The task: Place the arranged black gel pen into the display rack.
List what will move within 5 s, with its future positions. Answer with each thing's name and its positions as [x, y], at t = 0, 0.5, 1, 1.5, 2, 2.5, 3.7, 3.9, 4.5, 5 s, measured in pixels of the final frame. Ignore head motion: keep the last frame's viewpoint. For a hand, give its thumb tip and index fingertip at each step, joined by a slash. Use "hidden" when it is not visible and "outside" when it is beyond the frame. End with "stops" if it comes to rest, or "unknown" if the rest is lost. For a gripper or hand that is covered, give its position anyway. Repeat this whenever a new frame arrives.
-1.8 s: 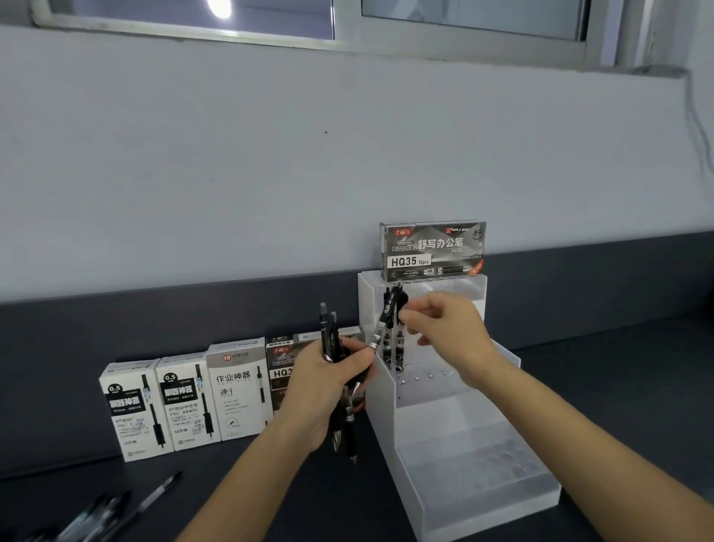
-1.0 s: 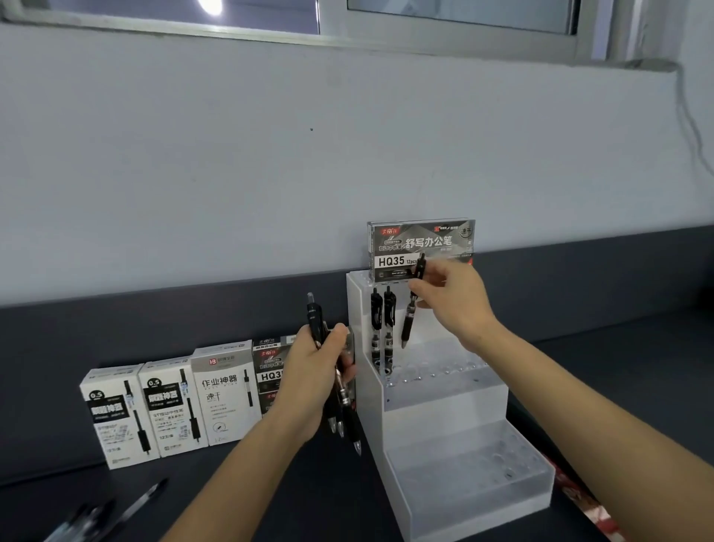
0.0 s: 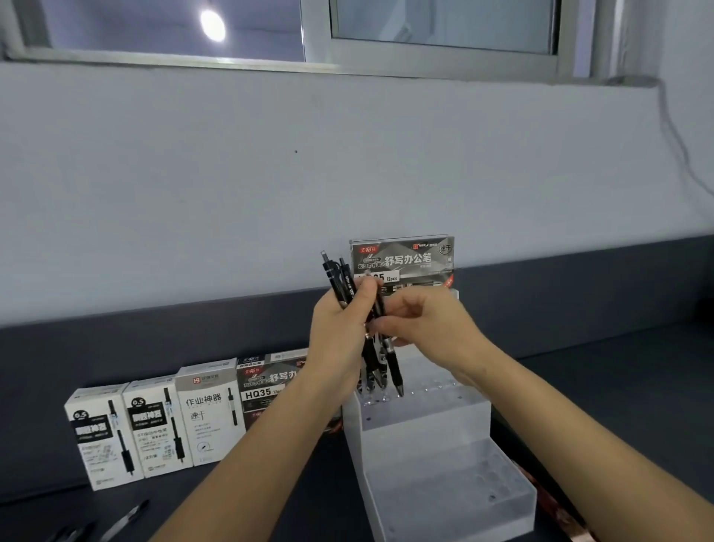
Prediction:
bunch of black gel pens: [353, 318] [318, 320] [333, 327] [389, 336] [392, 325] [403, 312] [408, 341] [408, 342] [407, 336] [407, 336]
black gel pen: [387, 344] [399, 312] [396, 342] stops
black gel pen: hidden hidden hidden [404, 327] [429, 319] [421, 337] stops
left hand: [372, 279]/[386, 286] [330, 282]/[329, 296] [346, 295]/[355, 308] [409, 294]/[420, 313] [390, 280]/[404, 300] [407, 277]/[399, 261] [415, 290]/[401, 291] [415, 295]/[402, 289] [267, 361]/[262, 338] outside
right hand: [375, 324]/[375, 319] [396, 306]/[397, 308] [391, 338]/[397, 344] [409, 294]/[409, 292] [436, 278]/[433, 278] [419, 300]/[418, 299] [433, 318]/[426, 315] [440, 314]/[432, 310] [295, 366]/[284, 363] outside

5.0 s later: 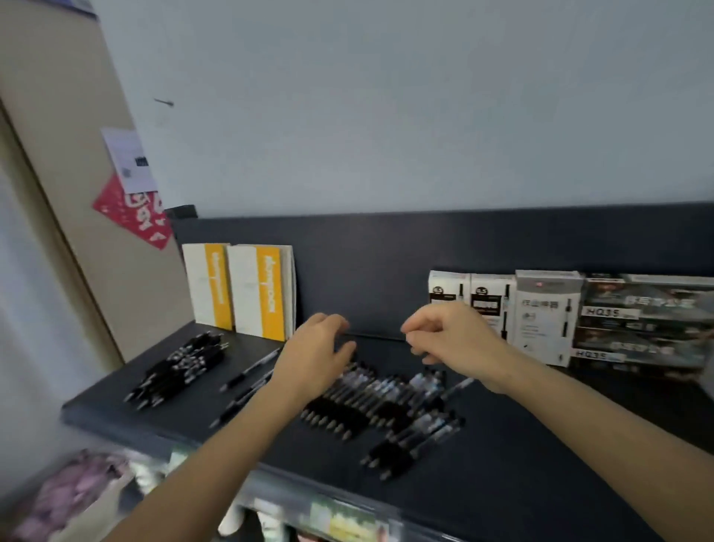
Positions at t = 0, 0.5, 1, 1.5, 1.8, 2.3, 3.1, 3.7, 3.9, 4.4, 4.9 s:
bunch of black gel pens: hidden hidden hidden hidden [165, 361] [159, 348] [224, 351] [412, 380] [492, 401] [645, 338] outside
black gel pen: hidden hidden hidden hidden hidden [185, 373] [248, 340] [488, 397] [595, 417] outside outside
left hand: [353, 337]/[348, 322] [214, 382]/[212, 383] [164, 348]/[158, 351] [185, 355]/[161, 356] [178, 356]/[168, 358] [170, 340]/[168, 339] [242, 329]/[248, 330] [438, 356]/[438, 355] [527, 377]/[525, 372] [686, 314]/[687, 306] outside
right hand: [412, 334]/[401, 332] [281, 358]/[273, 359] [213, 357]/[216, 353] [194, 357]/[201, 362] [183, 357]/[193, 362] [194, 363]/[195, 357] [254, 339]/[251, 337] [484, 396]/[481, 381] [593, 409]/[589, 405] outside outside

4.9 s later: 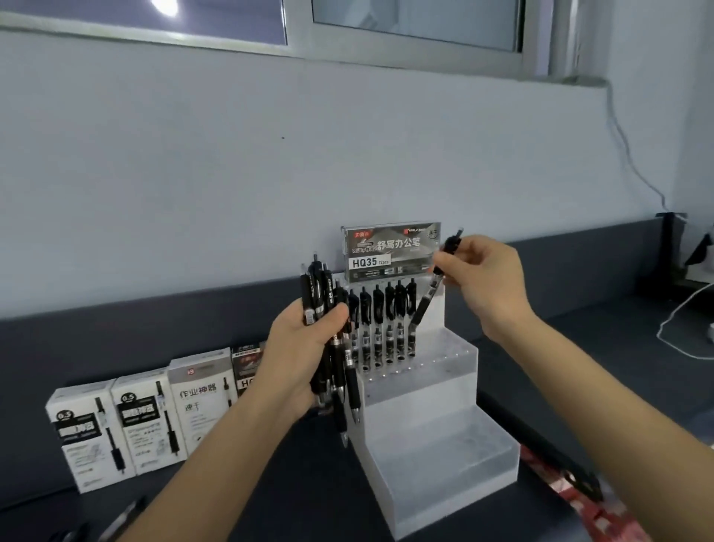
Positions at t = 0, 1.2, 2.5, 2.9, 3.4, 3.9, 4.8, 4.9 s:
bunch of black gel pens: [330, 344] [413, 291] [409, 285] [420, 290] [413, 286] [376, 273] [345, 295] [341, 299]
black gel pen: [435, 282] [437, 314] [437, 314] [437, 314] [437, 314] hidden hidden hidden
black gel pen: hidden [453, 284] [454, 307] [479, 306] [479, 306] hidden hidden hidden
black gel pen: hidden hidden hidden [445, 277] [446, 308] [449, 304] [454, 297] [454, 297]
left hand: [346, 306]/[347, 305] [431, 265]/[425, 258] [426, 267]/[421, 261] [444, 278]/[440, 267] [432, 274]/[430, 273] [401, 269]/[397, 265] [366, 303]/[369, 291] [360, 300]/[364, 290]
right hand: [433, 253]/[437, 252] [435, 263]/[432, 264] [436, 280]/[435, 276] [440, 255]/[438, 252] [443, 282]/[442, 283] [424, 279]/[420, 274] [378, 311]/[369, 304] [380, 306]/[370, 299]

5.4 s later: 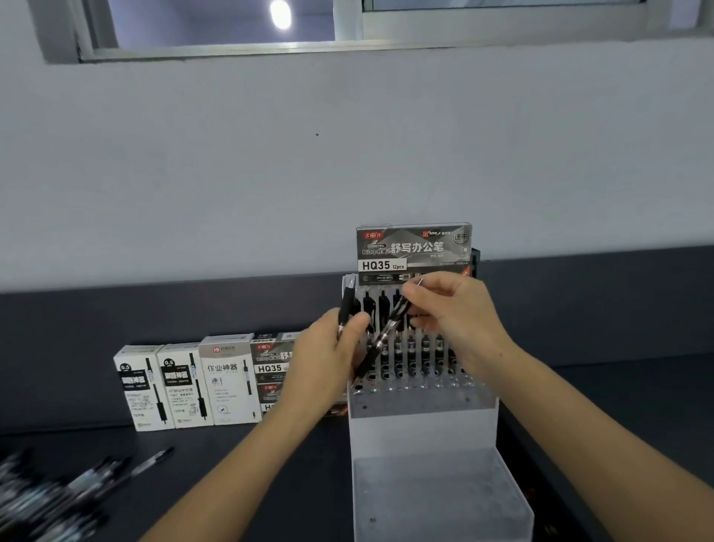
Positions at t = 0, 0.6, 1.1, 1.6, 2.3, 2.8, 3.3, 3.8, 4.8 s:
bunch of black gel pens: [345, 315] [361, 322] [370, 322] [372, 316] [362, 343] [368, 338] [370, 342] [378, 336] [378, 336]
black gel pen: [386, 332] [400, 324] [394, 333] [388, 330] [385, 334] [386, 334] [387, 335] [386, 336] [388, 328]
left hand: [364, 311]/[358, 338] [347, 325]/[347, 326] [348, 308]/[352, 300] [376, 294]/[356, 273] [374, 279]/[361, 299] [374, 291]/[364, 298] [369, 299]/[356, 281] [369, 326]/[344, 289] [313, 373]/[306, 356]
right hand: [404, 288]/[400, 288] [400, 286]/[400, 285] [396, 302]/[401, 284] [396, 307]/[388, 292] [388, 295]/[382, 290] [389, 301]/[387, 296] [389, 299]/[387, 293] [391, 311]/[388, 305] [328, 371]/[322, 361]

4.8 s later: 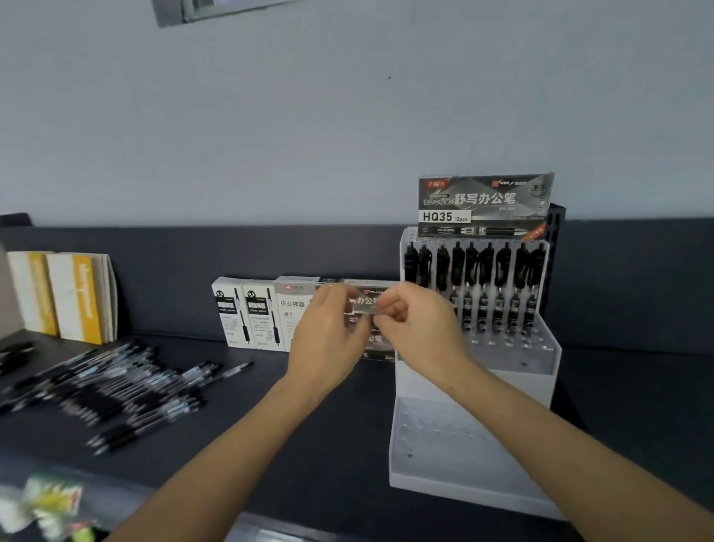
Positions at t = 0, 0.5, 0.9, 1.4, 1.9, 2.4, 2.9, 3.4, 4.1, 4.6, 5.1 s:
bunch of black gel pens: hidden hidden hidden hidden hidden outside outside outside [11, 352] [143, 378] [289, 337]
black gel pen: hidden hidden hidden hidden hidden hidden outside outside [39, 340] [157, 383] [350, 331]
left hand: [365, 313]/[360, 297] [157, 349]/[156, 348] [0, 376]/[6, 376] outside outside outside outside outside [27, 338]/[24, 340] [159, 369]/[158, 372] [301, 333]/[308, 327]
right hand: [379, 313]/[374, 304] [187, 351]/[181, 346] [63, 364]/[53, 364] [13, 355]/[11, 353] outside/[6, 372] outside [9, 363]/outside outside/[1, 356] [46, 344]/[55, 335] [178, 363]/[173, 368] [365, 302]/[379, 326]

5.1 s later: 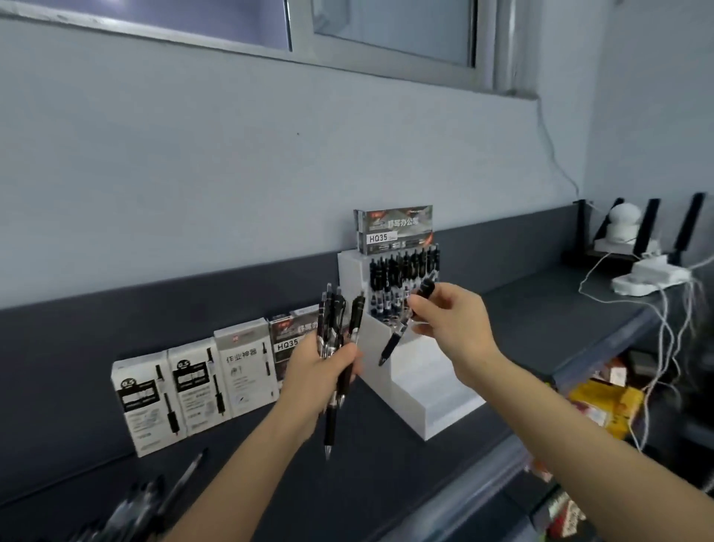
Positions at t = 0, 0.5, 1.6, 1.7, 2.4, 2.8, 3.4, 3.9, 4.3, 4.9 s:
bunch of black gel pens: [336, 358] [353, 315] [390, 279] [393, 272] [394, 269] [393, 273] [400, 259] [401, 264] [405, 265] [420, 272]
black gel pen: [406, 322] [416, 266] [436, 247] [434, 248] [417, 282] [416, 285] [424, 282] [431, 279] [431, 279] hidden
black gel pen: hidden hidden hidden hidden [415, 309] [414, 313] [428, 293] [422, 265] [419, 288] [438, 281]
black gel pen: hidden hidden hidden hidden hidden hidden hidden hidden [410, 255] [445, 254]
left hand: [352, 346]/[350, 342] [370, 311]/[366, 303] [407, 272]/[404, 271] [409, 267]/[407, 266] [411, 265]/[406, 263] [409, 269]/[404, 268] [422, 258]/[416, 259] [410, 252]/[412, 271] [413, 262]/[417, 278] [427, 270]/[430, 287]
right hand: [412, 296]/[419, 312] [414, 247]/[421, 249] [431, 232]/[430, 233] [428, 235]/[427, 235] [409, 272]/[415, 277] [409, 277]/[414, 273] [426, 278]/[425, 270] [423, 256]/[423, 252] [421, 279]/[421, 278] [443, 246]/[447, 245]

